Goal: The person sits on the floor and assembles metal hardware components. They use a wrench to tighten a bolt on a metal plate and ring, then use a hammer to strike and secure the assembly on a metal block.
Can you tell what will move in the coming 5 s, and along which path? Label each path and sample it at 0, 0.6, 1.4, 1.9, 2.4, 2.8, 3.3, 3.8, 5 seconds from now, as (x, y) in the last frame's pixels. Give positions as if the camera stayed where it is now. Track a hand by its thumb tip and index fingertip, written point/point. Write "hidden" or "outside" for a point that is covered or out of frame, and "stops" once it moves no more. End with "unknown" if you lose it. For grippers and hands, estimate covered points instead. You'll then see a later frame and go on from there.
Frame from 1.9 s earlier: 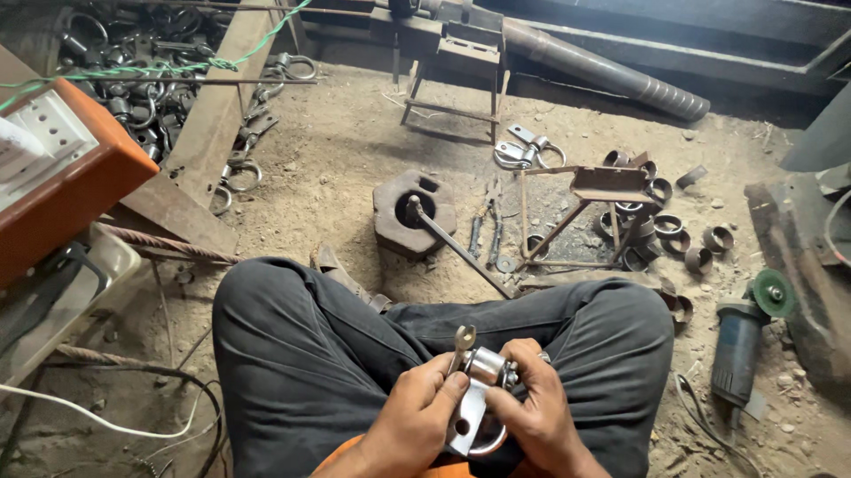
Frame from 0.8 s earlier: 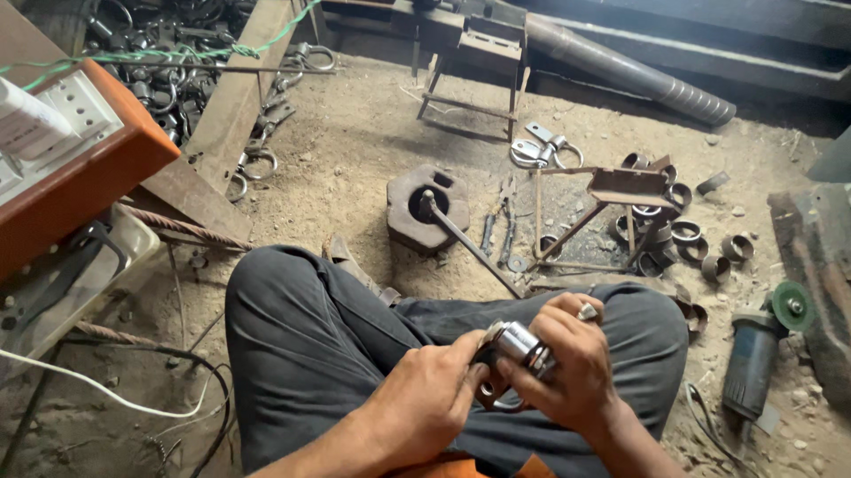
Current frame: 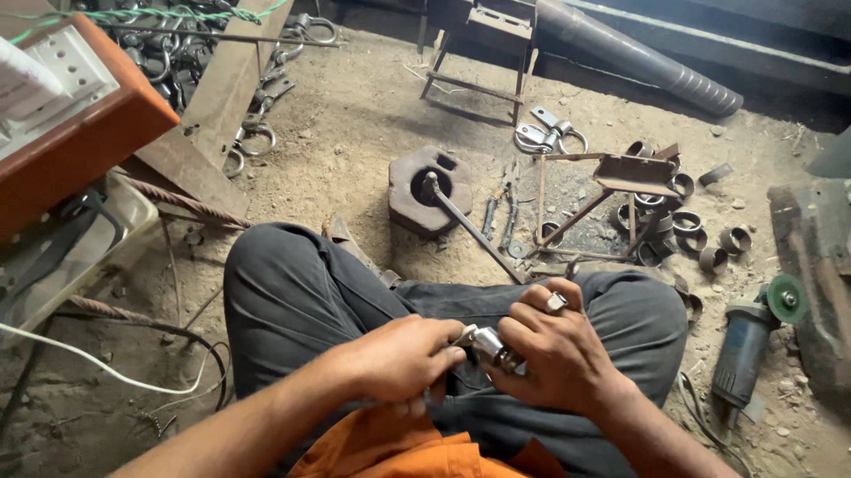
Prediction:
shiny metal ring and plate assembly: (492, 349) (475, 303) (491, 278) (491, 280) (498, 287) stops
left hand: (459, 358)/(457, 367) (478, 339)/(449, 309) (490, 294)/(483, 261) (492, 296)/(484, 260) (505, 299)/(503, 268) (502, 298)/(499, 274) (500, 300)/(500, 273) (503, 302)/(504, 272) (503, 297)/(503, 265)
right hand: (489, 365)/(515, 347) (472, 331)/(498, 301) (482, 296)/(502, 266) (495, 285)/(501, 262) (512, 290)/(517, 268) (510, 280)/(529, 265) (510, 282)/(538, 269) (517, 282)/(537, 266) (502, 255)/(531, 251)

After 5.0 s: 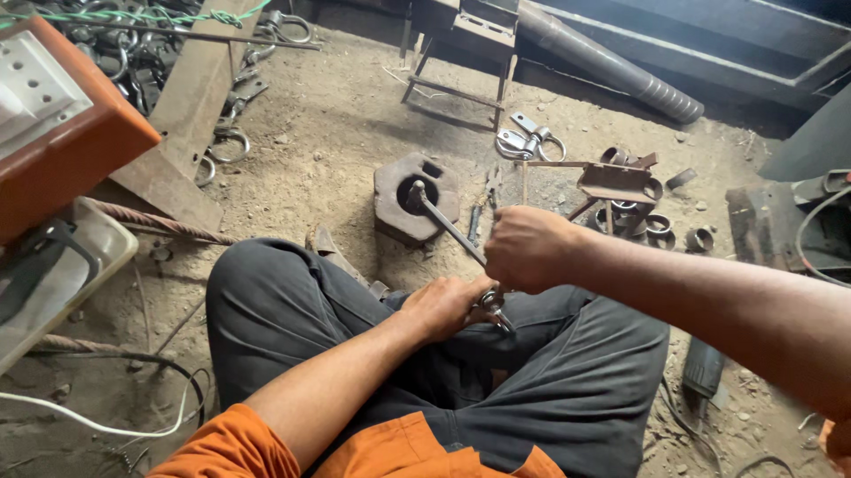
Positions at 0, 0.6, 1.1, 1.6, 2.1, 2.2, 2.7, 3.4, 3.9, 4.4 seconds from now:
shiny metal ring and plate assembly: (491, 305) (493, 312) (490, 314) (493, 310) (492, 303) (493, 305) (487, 303) (499, 260) (488, 250) (480, 245)
open-ended steel wrench: hidden (507, 298) (506, 289) (503, 288) (501, 287) (501, 287) (528, 269) (548, 250) (531, 254) (527, 255)
left hand: (495, 318)/(494, 284) (494, 324)/(492, 295) (495, 324)/(490, 292) (494, 321)/(491, 291) (494, 313)/(491, 284) (495, 315)/(490, 284) (485, 313)/(485, 279) (455, 285)/(440, 234) (480, 289)/(491, 224) (472, 240)/(468, 232)
right hand: (495, 276)/(524, 272) (516, 301)/(539, 290) (515, 286)/(543, 273) (498, 280)/(510, 269) (502, 282)/(522, 266) (510, 285)/(526, 268) (533, 289)/(538, 265) (532, 251)/(518, 266) (525, 251)/(511, 267) (518, 258)/(503, 274)

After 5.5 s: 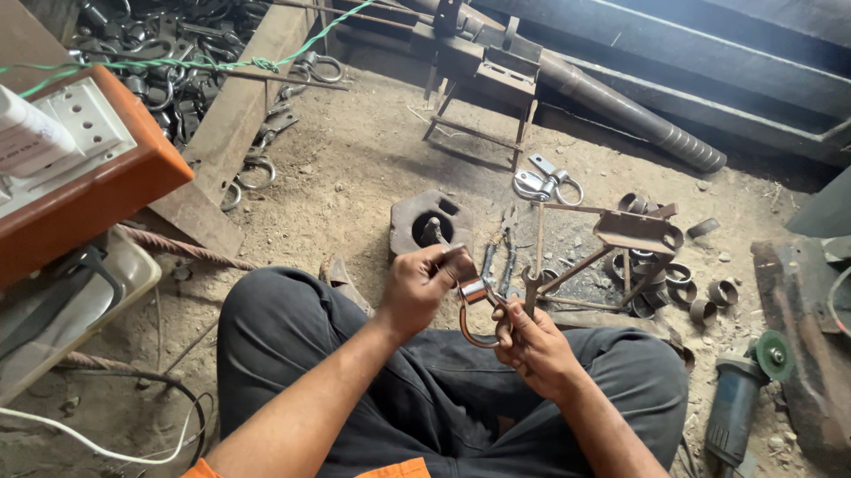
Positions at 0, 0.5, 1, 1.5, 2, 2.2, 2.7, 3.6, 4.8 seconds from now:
shiny metal ring and plate assembly: (475, 297) (505, 288) (500, 289) (494, 313) (472, 325) (479, 335) (485, 339) stops
open-ended steel wrench: (529, 300) (557, 296) (554, 294) (522, 314) (501, 333) (502, 344) (502, 326) (502, 327) (482, 320)
slim steel wrench: hidden hidden (442, 329) (452, 307) hidden hidden hidden hidden hidden
left hand: (466, 260)/(464, 265) (494, 339)/(513, 307) (457, 300)/(470, 267) (464, 311)/(479, 313) (488, 346)/(475, 307) (488, 352)/(472, 328) (487, 352)/(472, 323) stops
right hand: (518, 305)/(500, 319) (542, 299)/(522, 308) (540, 300)/(520, 315) (513, 316)/(512, 320) (500, 343)/(498, 348) (501, 356)/(498, 354) (511, 331)/(505, 320) (507, 329)/(534, 318) (489, 312)/(499, 294)

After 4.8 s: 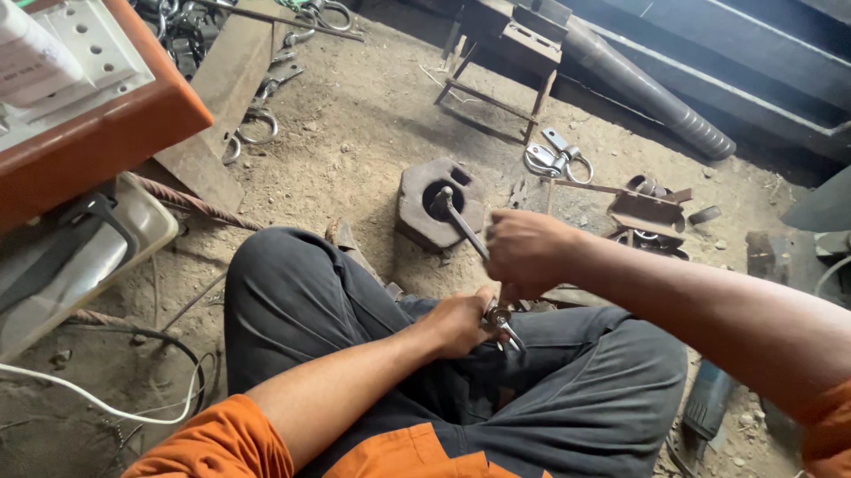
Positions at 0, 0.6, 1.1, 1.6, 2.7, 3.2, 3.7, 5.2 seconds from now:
shiny metal ring and plate assembly: (499, 324) (503, 327) (502, 326) (500, 326) (500, 330) (504, 327) (513, 333) (523, 271)
open-ended steel wrench: (503, 301) (514, 310) (522, 316) (507, 306) (521, 314) (509, 305) (533, 318) (566, 263)
left hand: (504, 335)/(493, 302) (507, 343)/(494, 306) (507, 342)/(495, 307) (506, 342)/(492, 309) (504, 344)/(491, 308) (508, 339)/(502, 306) (508, 342)/(499, 313) (525, 314)/(521, 232)
right hand: (511, 294)/(523, 276) (519, 310)/(544, 291) (525, 319)/(539, 313) (512, 307)/(532, 286) (527, 312)/(551, 299) (514, 306)/(529, 288) (538, 320)/(547, 315) (554, 270)/(539, 289)

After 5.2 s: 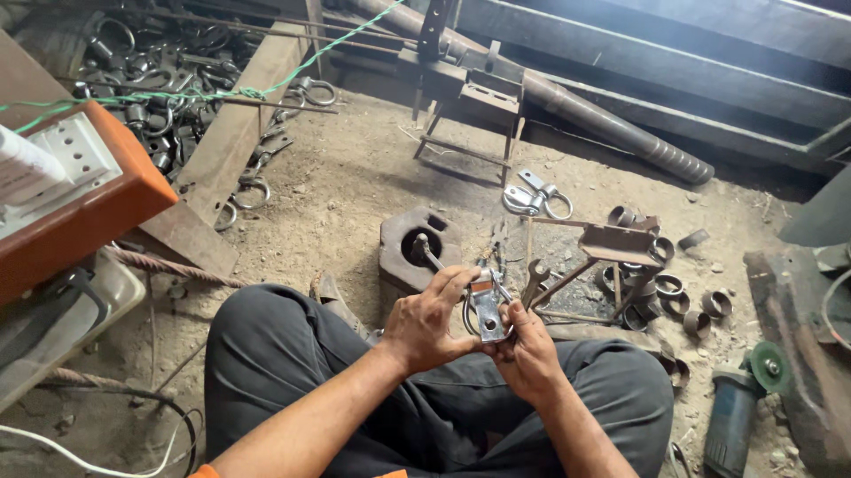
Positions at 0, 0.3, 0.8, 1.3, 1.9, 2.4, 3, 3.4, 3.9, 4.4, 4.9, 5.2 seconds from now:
shiny metal ring and plate assembly: (485, 304) (482, 305) (464, 305) (453, 296) (426, 289) (413, 292) (421, 293) (433, 302) (440, 329) (425, 284) (450, 300) (452, 302)
open-ended steel wrench: (531, 292) (535, 295) (515, 305) (500, 309) (463, 310) (436, 330) (439, 320) (449, 318) (476, 322) (479, 311) (481, 301) (483, 305)
left hand: (486, 345)/(474, 267) (487, 337)/(467, 272) (455, 279)/(456, 285) (429, 251)/(428, 254) (415, 258)/(425, 291) (393, 260)/(424, 291) (398, 257)/(427, 294) (408, 257)/(430, 296) (442, 278)/(446, 329) (405, 253)/(436, 292) (445, 287)/(465, 283) (455, 297)/(459, 279)
right hand: (520, 300)/(507, 320) (512, 301)/(490, 321) (493, 312)/(480, 332) (479, 317)/(472, 336) (471, 321)/(457, 324) (441, 340)/(424, 323) (440, 331)/(445, 311) (454, 337)/(448, 310) (494, 331)/(479, 304) (670, 348)/(642, 315) (480, 324)/(474, 331) (480, 325)/(470, 328)

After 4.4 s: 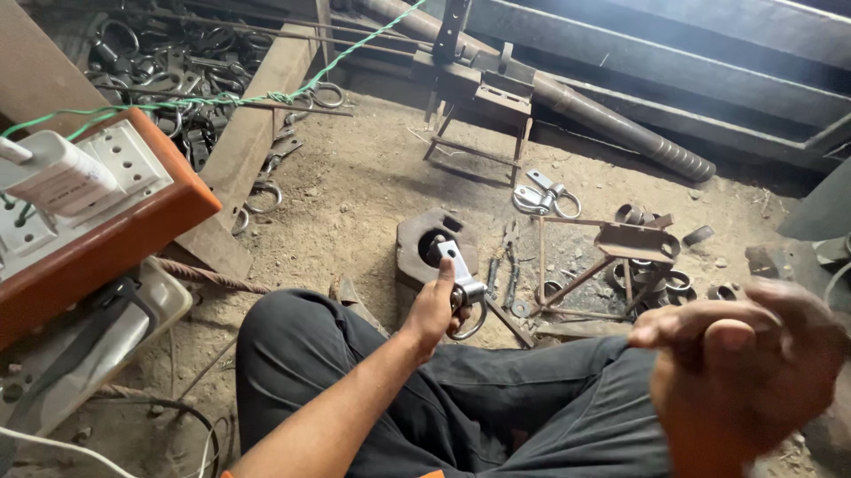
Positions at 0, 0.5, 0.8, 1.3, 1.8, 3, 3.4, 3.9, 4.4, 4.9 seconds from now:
shiny metal ring and plate assembly: (463, 289) (492, 306) (489, 308) (496, 311) (488, 304) (483, 307) (477, 314) (479, 330) (469, 308) (481, 310)
open-ended steel wrench: (518, 316) (518, 307) (518, 310) (525, 304) (511, 308) (507, 323) (512, 325) (514, 332) (549, 288) (504, 304)
left hand: (443, 260)/(472, 298) (487, 292)/(505, 289) (495, 303)/(496, 285) (500, 294)/(497, 287) (475, 280)/(492, 293) (474, 286)/(488, 280) (468, 284)/(493, 305) (474, 282)/(483, 322) (457, 271)/(468, 305) (492, 305)/(496, 280)
right hand: (741, 352)/(708, 319) (519, 329)/(512, 336) (516, 330)/(505, 333) (520, 331)/(506, 331) (503, 334)/(495, 338) (513, 336)/(513, 320) (522, 340)/(523, 320) (530, 343)/(518, 322) (559, 299)/(535, 307) (507, 323)/(501, 342)

